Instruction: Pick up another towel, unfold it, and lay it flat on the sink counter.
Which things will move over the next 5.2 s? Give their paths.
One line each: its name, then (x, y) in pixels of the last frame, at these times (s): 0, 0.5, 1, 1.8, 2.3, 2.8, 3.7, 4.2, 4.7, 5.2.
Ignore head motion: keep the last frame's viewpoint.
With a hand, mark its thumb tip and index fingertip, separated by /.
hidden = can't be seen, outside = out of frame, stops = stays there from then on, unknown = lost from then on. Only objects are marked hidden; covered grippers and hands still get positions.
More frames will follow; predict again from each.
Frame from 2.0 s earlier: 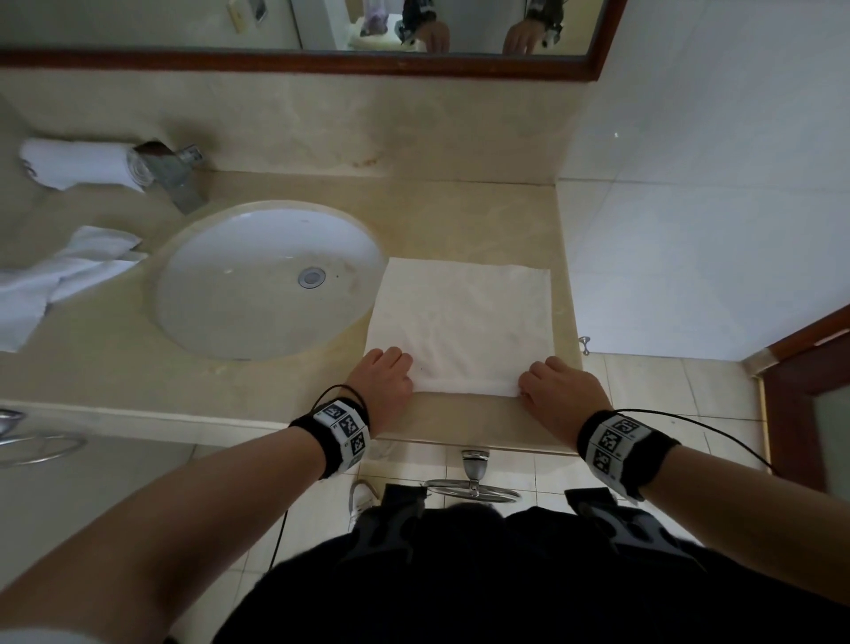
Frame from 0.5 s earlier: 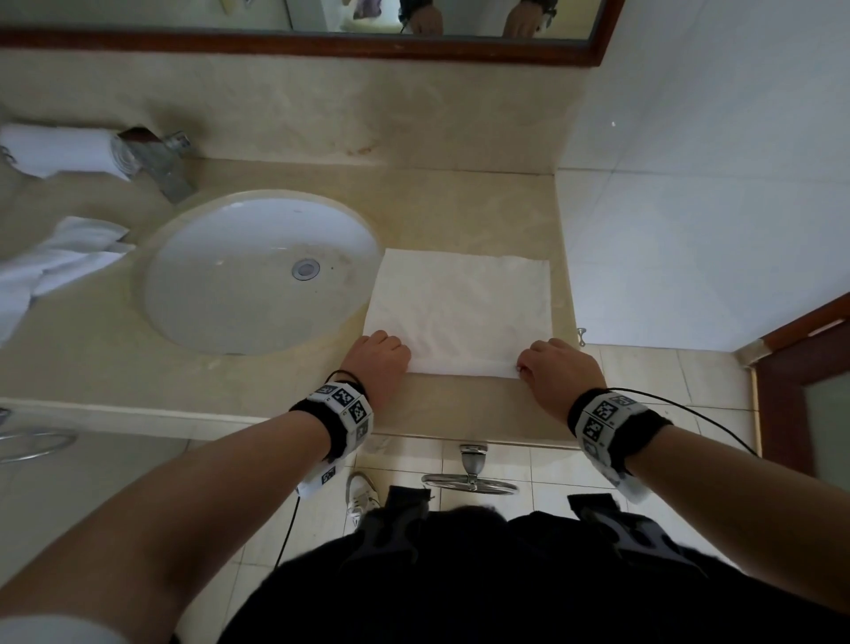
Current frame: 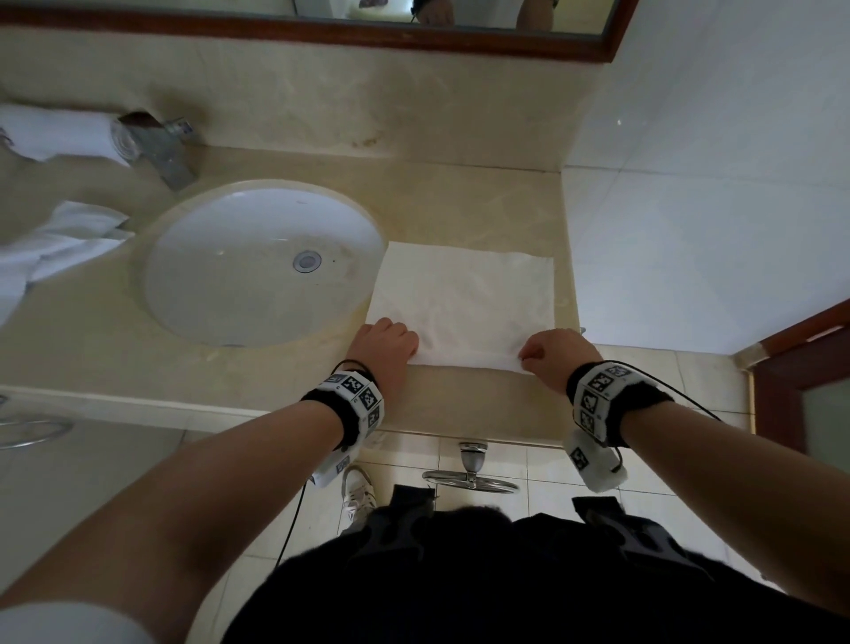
plain white washcloth: (464, 305) (464, 304) (465, 302) (463, 297) (462, 293) (458, 288) (461, 286) stops
left hand: (398, 349)/(404, 353) (387, 377)/(389, 378) (397, 353)/(399, 355) (402, 356)/(395, 351) (410, 326)/(411, 323) (410, 307)/(411, 311) (409, 306)/(414, 312) (405, 335)/(407, 336) (425, 304)/(427, 305) (428, 298)/(431, 297)
right hand: (525, 360)/(521, 361) (528, 363)/(524, 364) (530, 354)/(518, 346) (515, 342)/(517, 342) (516, 329)/(514, 323) (515, 318)/(512, 319) (511, 320)/(509, 315) (513, 306)/(509, 306) (510, 308)/(509, 306) (512, 301)/(508, 303)

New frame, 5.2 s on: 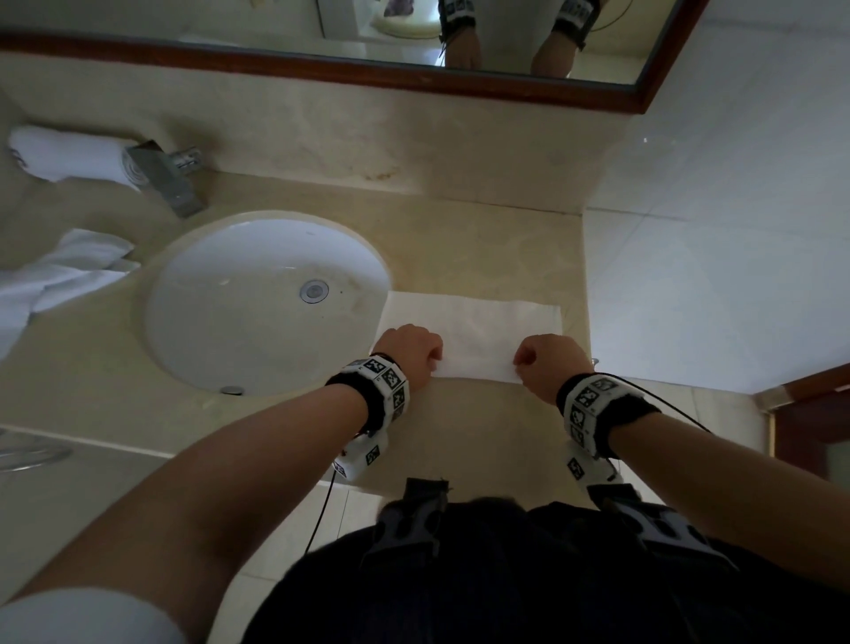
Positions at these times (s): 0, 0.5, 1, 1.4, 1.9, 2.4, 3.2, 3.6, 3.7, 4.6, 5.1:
plain white washcloth: (471, 337) (473, 334) (472, 327) (476, 327) (478, 322) (475, 318) (475, 310) (473, 307) (472, 306) (461, 293) (437, 314)
left hand: (433, 355)/(437, 353) (435, 343)/(447, 343) (452, 345)/(460, 333) (452, 341)/(462, 329) (457, 329)/(461, 321) (457, 321)/(456, 316) (454, 311)/(457, 302) (454, 301)/(452, 295) (454, 307)/(449, 297) (423, 305)/(425, 297) (394, 309)/(395, 314)
right hand: (522, 364)/(518, 366) (514, 357)/(517, 363) (512, 351)/(518, 345) (519, 349)/(518, 336) (518, 332)/(518, 314) (510, 323)/(509, 316) (501, 314)/(499, 302) (505, 302)/(494, 296) (505, 300)/(494, 295) (496, 293)/(494, 288) (487, 316)/(486, 309)

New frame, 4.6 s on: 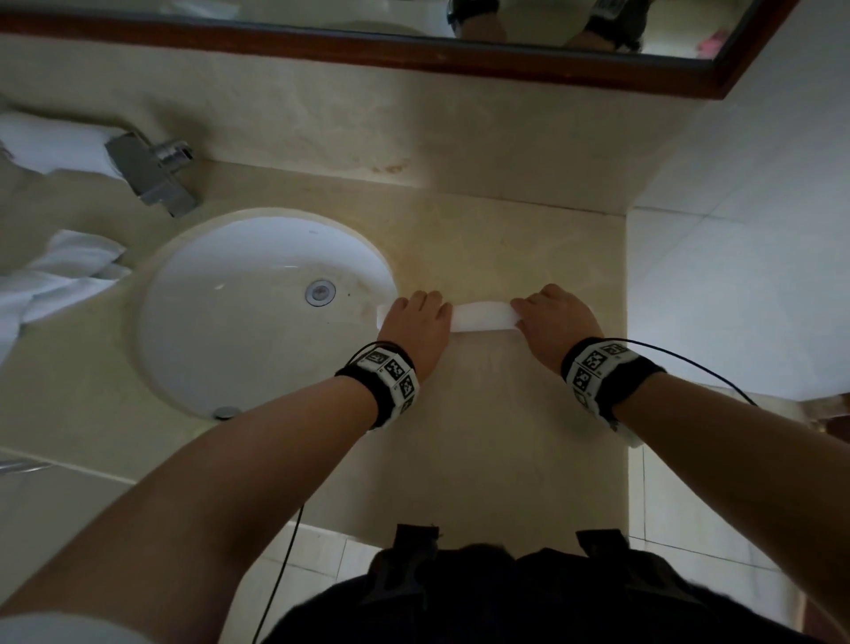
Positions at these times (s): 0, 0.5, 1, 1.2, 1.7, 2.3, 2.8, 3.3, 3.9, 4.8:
plain white washcloth: (478, 316) (453, 340) (294, 370) (177, 386) outside (38, 216) (83, 184) (92, 179) stops
white washcloth with blue flower logo: (50, 279) (50, 279) (50, 279) (50, 279) (50, 279) (50, 279) (50, 279) (50, 279) (30, 313) outside
left hand: (434, 329)/(437, 317) (400, 334)/(403, 337) (217, 384)/(231, 366) (80, 420)/(101, 391) outside outside (46, 214)/(37, 196) (50, 199)/(44, 183) (23, 264)/(36, 257) outside
right hand: (519, 316)/(517, 308) (508, 346)/(506, 334) (351, 366)/(351, 347) (230, 380)/(231, 358) (33, 313)/(47, 294) (61, 216)/(73, 203) (102, 179)/(114, 176) (115, 175)/(122, 173) (44, 258)/(79, 229) (53, 195)/(56, 215)

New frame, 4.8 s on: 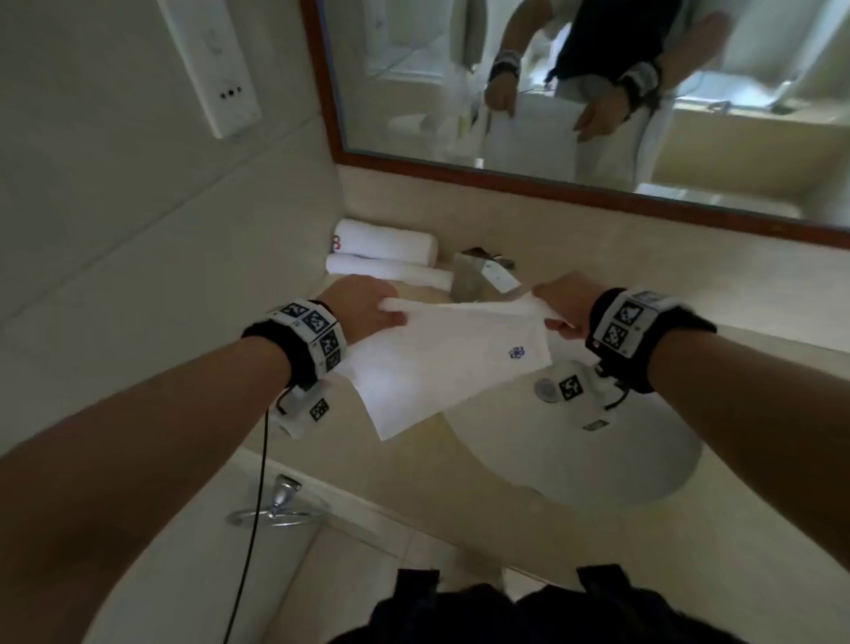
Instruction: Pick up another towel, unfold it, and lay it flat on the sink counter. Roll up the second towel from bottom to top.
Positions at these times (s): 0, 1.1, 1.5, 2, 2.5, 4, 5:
white washcloth with blue flower logo: (436, 356) outside outside (819, 503) (827, 503) (834, 493) outside
left hand: (408, 317)/(389, 315) outside (809, 500)/(783, 448) (791, 541)/(766, 463) (795, 476)/(762, 414) (776, 441)/(735, 390) (816, 591)/(804, 515)
right hand: (531, 288)/(532, 302) outside outside (830, 545)/outside (834, 449)/outside (818, 426)/outside outside

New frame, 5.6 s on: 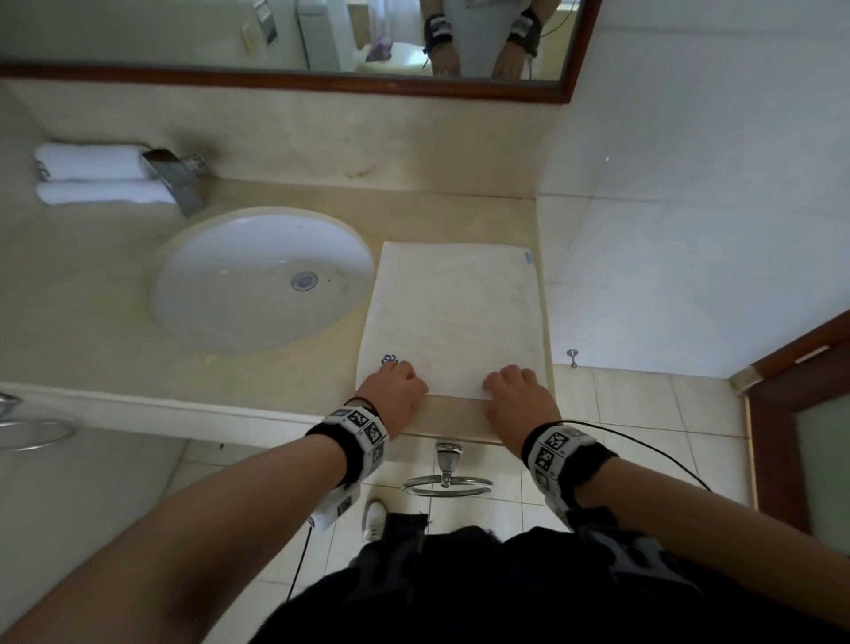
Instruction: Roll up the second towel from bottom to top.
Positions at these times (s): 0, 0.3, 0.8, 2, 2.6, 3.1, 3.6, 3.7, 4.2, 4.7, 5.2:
white washcloth with blue flower logo: (454, 319) (456, 319) (453, 316) (452, 311) (453, 311) (453, 309) (454, 307) stops
left hand: (415, 400)/(423, 388) (417, 382)/(411, 378) (413, 393)/(413, 392) (395, 407)/(400, 398) (399, 414)/(401, 406) (413, 378)/(414, 371) (407, 365)/(411, 358) (406, 363)/(409, 359) (406, 354)/(411, 355) (397, 376)/(392, 388) (392, 375)/(396, 374)
right hand: (492, 401)/(489, 382) (511, 395)/(498, 385) (504, 387)/(493, 378) (495, 384)/(490, 376) (493, 378)/(499, 369) (506, 370)/(500, 373) (498, 370)/(498, 371) (502, 368)/(497, 368) (507, 360)/(500, 366) (494, 370)/(503, 369) (504, 356)/(497, 360)

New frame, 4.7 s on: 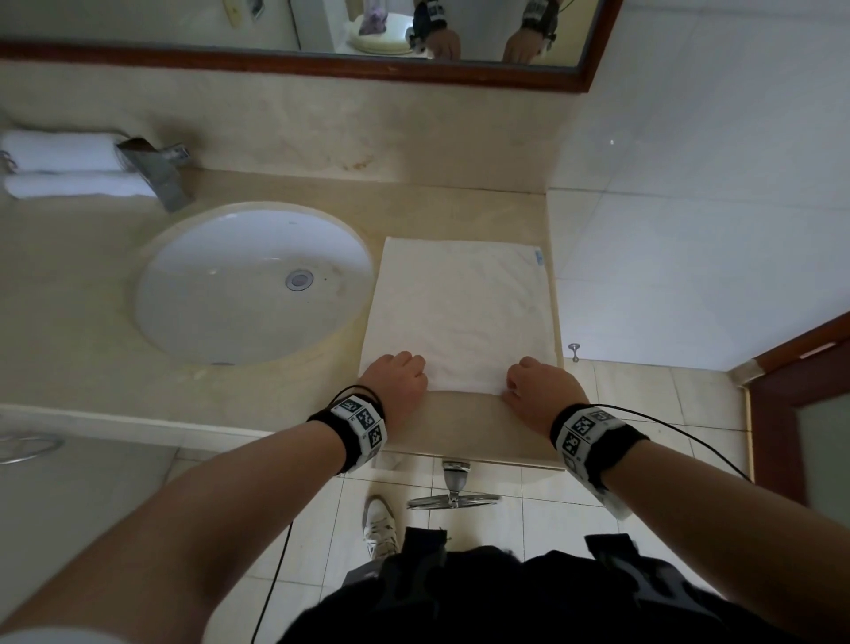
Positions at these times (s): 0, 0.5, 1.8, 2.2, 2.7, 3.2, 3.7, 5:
white washcloth with blue flower logo: (461, 313) (462, 312) (457, 304) (454, 305) (451, 302) stops
left hand: (403, 394)/(396, 407) (396, 392)/(401, 392) (414, 355)/(418, 357) (412, 347)/(417, 352) (414, 358)/(411, 365) (411, 352)/(418, 350) (393, 348)/(401, 345) (390, 345)/(391, 348)
right hand: (505, 386)/(515, 384) (516, 371)/(508, 375) (505, 362)/(501, 361) (501, 356)/(495, 356) (501, 359)/(495, 364) (490, 361)/(491, 356) (497, 351)/(492, 350) (500, 348)/(494, 353)

